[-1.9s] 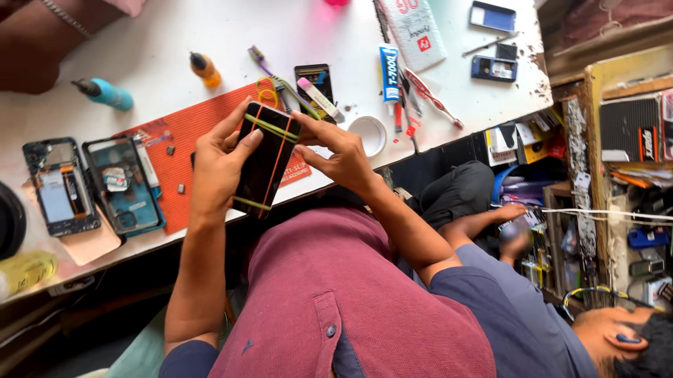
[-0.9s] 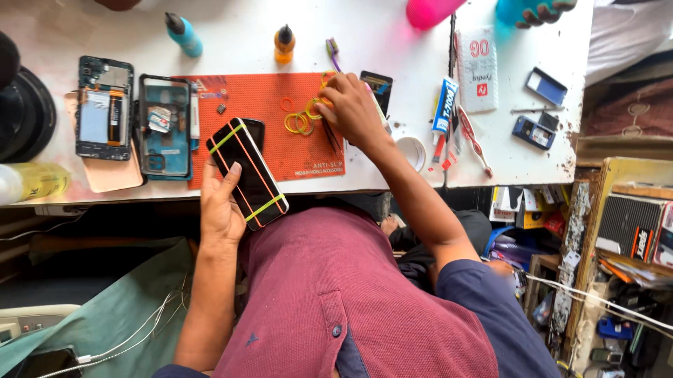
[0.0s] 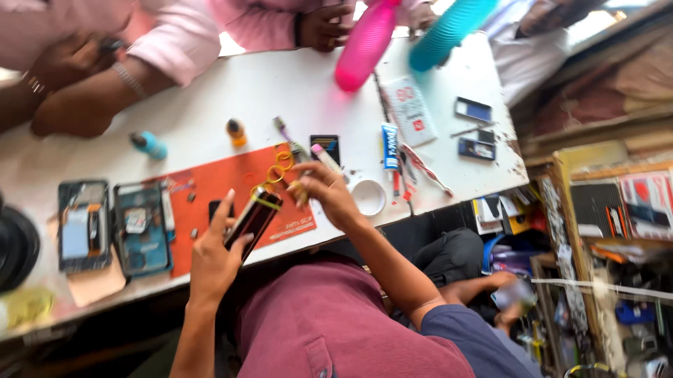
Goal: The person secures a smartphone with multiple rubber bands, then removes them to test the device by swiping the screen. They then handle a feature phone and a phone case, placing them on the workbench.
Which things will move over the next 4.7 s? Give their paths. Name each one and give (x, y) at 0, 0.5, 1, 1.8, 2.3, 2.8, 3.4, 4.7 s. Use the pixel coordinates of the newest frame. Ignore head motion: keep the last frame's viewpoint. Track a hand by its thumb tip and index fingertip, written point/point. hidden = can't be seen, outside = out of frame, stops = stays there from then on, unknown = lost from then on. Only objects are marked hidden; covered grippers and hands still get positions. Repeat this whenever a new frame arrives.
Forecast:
black smartphone: (250, 223) (290, 224) (215, 179) (249, 172) (266, 205) (206, 162) (255, 168) (269, 169)
yellow rubber band: (299, 192) (297, 197) (278, 198) (298, 186) (281, 192) (262, 189) (282, 185) (320, 186)
left hand: (250, 236)/(227, 190) (286, 231)/(294, 209) (201, 181)/(192, 151) (230, 175)/(227, 142) (262, 202)/(258, 163) (190, 158)/(185, 130) (233, 173)/(230, 140) (247, 172)/(239, 143)
right hand: (302, 183)/(294, 171) (296, 227)/(284, 171) (365, 237)/(365, 244) (392, 145)/(321, 150) (287, 191)/(287, 178) (372, 251)/(369, 266) (399, 167)/(322, 158) (354, 184)/(351, 142)

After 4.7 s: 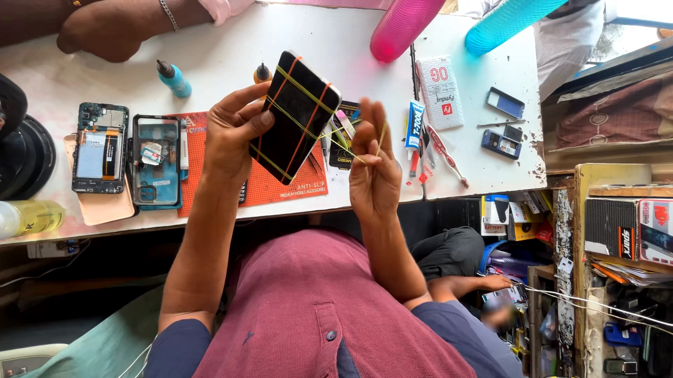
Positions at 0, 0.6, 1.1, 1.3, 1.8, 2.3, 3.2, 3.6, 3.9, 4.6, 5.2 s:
black smartphone: (293, 118) (291, 146) (296, 158) (287, 144) (291, 144) (223, 133) (237, 144) (247, 145) (242, 137) (240, 150) (265, 159)
yellow rubber band: (342, 144) (305, 153) (307, 156) (291, 138) (292, 136) (208, 125) (224, 140) (236, 138) (226, 132) (229, 151) (253, 152)
yellow rubber band: (297, 128) (297, 128) (297, 128) (297, 128) (297, 128) (297, 128) (314, 137) (298, 151) hidden hidden hidden
left hand: (271, 116)/(268, 85) (283, 143)/(294, 121) (294, 156)/(299, 128) (272, 140)/(268, 115) (278, 138)/(270, 114) (217, 140)/(208, 118) (235, 150)/(221, 132) (245, 146)/(237, 130) (238, 138)/(223, 120) (254, 156)/(231, 142) (270, 164)/(258, 143)
right hand: (378, 146)/(381, 104) (345, 164)/(343, 125) (310, 143)/(315, 122) (340, 139)/(346, 136) (313, 163)/(321, 150) (314, 138)/(312, 130) (319, 140)/(314, 133) (296, 187)/(301, 160) (295, 179)/(296, 136) (297, 159)/(298, 123) (313, 118)/(308, 138)

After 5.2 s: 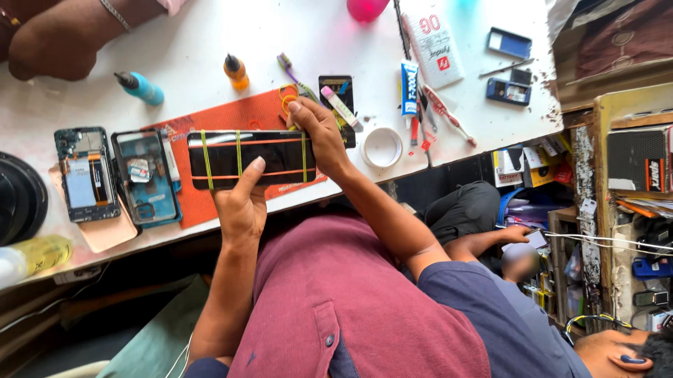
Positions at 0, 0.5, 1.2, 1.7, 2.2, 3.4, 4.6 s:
black smartphone: (252, 159) (237, 165) (257, 158) (282, 155) (278, 152) (299, 158) (249, 118)
yellow rubber band: (239, 153) (225, 159) (249, 159) (268, 170) (269, 167) hidden (240, 153)
yellow rubber band: hidden (313, 120) (282, 145) (292, 141) (282, 141) (300, 164) (329, 159)
left hand: (259, 163)/(241, 143) (244, 170)/(223, 146) (267, 164)/(238, 140) (273, 166)/(258, 127) (279, 155)/(266, 127) (284, 165)/(291, 137) (232, 128)/(217, 86)
right hand: (296, 105)/(295, 127) (321, 130)/(319, 90) (286, 158)/(282, 157) (301, 157)/(297, 154) (299, 152)/(292, 146) (403, 133)/(327, 128) (390, 123)/(335, 94)

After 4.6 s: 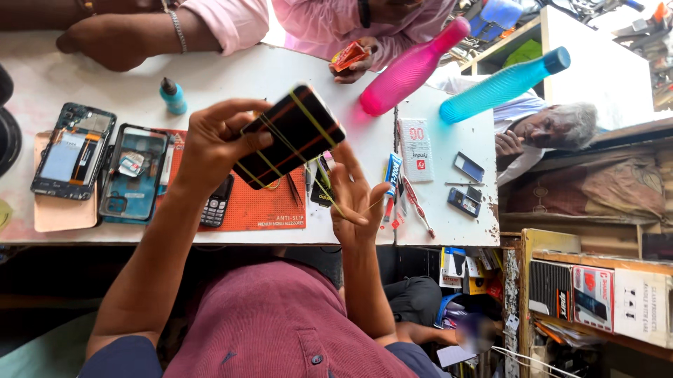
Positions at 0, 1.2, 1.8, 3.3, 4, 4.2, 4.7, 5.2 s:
black smartphone: (287, 138) (261, 149) (294, 172) (279, 179) (262, 213) (257, 213) (213, 205) (205, 207)
yellow rubber band: (269, 161) (249, 168) (275, 186) (272, 198) (253, 228) (248, 228) (209, 222) (202, 225)
yellow rubber band: (328, 192) (289, 180) (312, 189) (282, 171) (270, 206) (264, 205) (217, 195) (208, 197)
left hand: (272, 140)/(274, 107) (249, 140)/(250, 116) (279, 168)/(280, 141) (273, 175)/(265, 158) (257, 205)/(253, 193) (252, 206)/(248, 194) (204, 200)/(193, 189) (195, 202)/(184, 192)
right hand: (384, 178)/(347, 145) (324, 216)/(318, 223) (338, 189)/(337, 150) (307, 188)/(311, 183) (285, 223)/(297, 184) (285, 223)/(294, 185) (293, 143)/(288, 128) (291, 143)/(288, 134)

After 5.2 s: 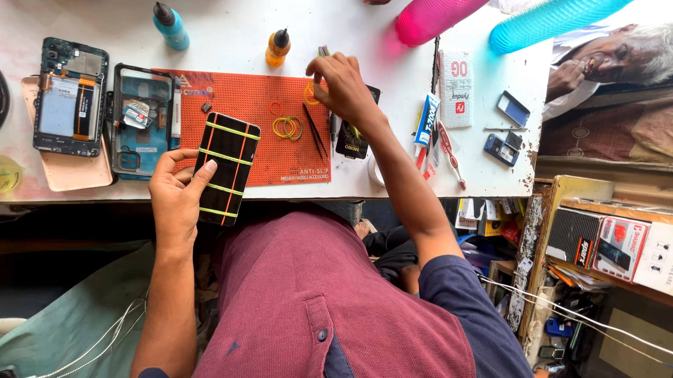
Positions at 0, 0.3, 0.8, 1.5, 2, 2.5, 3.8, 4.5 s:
black smartphone: (224, 169) (224, 171) (220, 173) (248, 190) (299, 215) (338, 142) (340, 153) (345, 154)
yellow rubber band: (223, 189) (222, 190) (219, 191) (244, 208) (316, 217) (339, 134) (342, 147) (351, 150)
yellow rubber band: (226, 158) (226, 159) (223, 159) (253, 180) (287, 214) (357, 166) (351, 178) (350, 182)
pair of yellow rubber bands: (312, 92) (284, 130) (284, 134) (300, 145) (330, 155) stops
left hand: (212, 164)/(199, 152) (213, 166)/(199, 153) (207, 166)/(196, 152) (239, 185)/(232, 167) (289, 172)/(284, 157) (355, 162)/(339, 130) (356, 173)/(344, 135) (312, 163)/(332, 126)
right hand: (316, 87)/(312, 76) (292, 125)/(288, 113) (282, 131)/(288, 125) (289, 148)/(284, 136) (326, 209)/(316, 184) (361, 178)/(372, 147) (363, 183)/(371, 149) (363, 184)/(372, 153)

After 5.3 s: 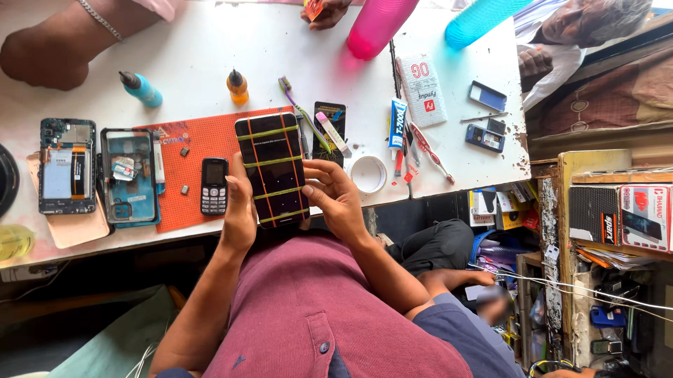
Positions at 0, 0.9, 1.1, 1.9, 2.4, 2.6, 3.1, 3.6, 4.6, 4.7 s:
black smartphone: (273, 170) (278, 174) (275, 175) (276, 190) (273, 189) (272, 189) (267, 219) (272, 228) stops
yellow rubber band: (272, 162) (277, 163) (274, 163) (273, 181) (271, 179) (271, 180) (271, 207) (278, 218) stops
yellow rubber band: (278, 192) (278, 196) (275, 196) (282, 210) (279, 210) (278, 210) (271, 237) (272, 246) stops
left hand: (227, 175)/(257, 142) (228, 176)/(243, 167) (223, 177)/(241, 171) (229, 159)/(232, 135) (221, 151)/(230, 132) (223, 152)/(230, 134) (262, 191)/(247, 157) (272, 202)/(260, 168) (273, 202)/(257, 170) (272, 200)/(248, 178)
right hand: (306, 187)/(306, 161) (305, 195)/(308, 167) (304, 194)/(304, 166) (309, 202)/(304, 175) (306, 204)/(301, 176) (304, 205)/(301, 177) (303, 203)/(298, 178) (308, 196)/(291, 178) (307, 191)/(301, 171) (304, 190)/(302, 178)

